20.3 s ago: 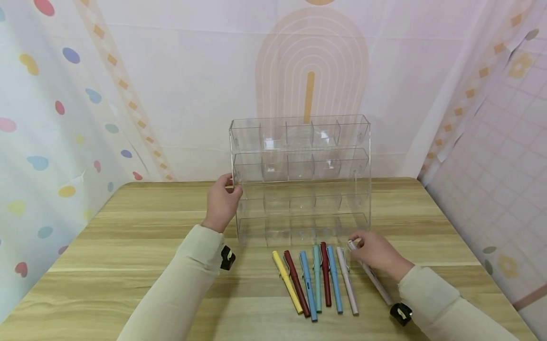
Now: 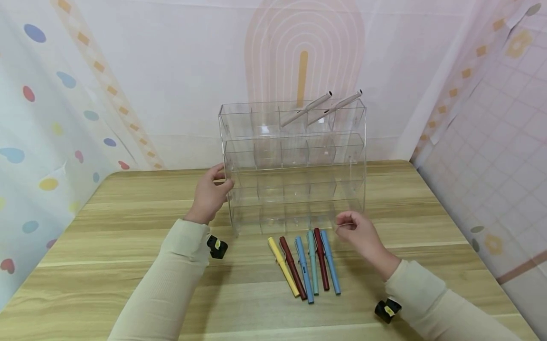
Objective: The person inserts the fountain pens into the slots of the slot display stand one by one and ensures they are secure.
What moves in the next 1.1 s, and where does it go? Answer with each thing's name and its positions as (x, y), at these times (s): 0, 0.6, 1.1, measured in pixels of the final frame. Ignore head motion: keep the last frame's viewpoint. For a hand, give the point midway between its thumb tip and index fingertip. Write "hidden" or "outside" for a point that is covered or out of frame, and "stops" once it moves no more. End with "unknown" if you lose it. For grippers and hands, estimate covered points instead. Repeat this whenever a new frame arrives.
right hand: (324, 223) (313, 235) (310, 237)

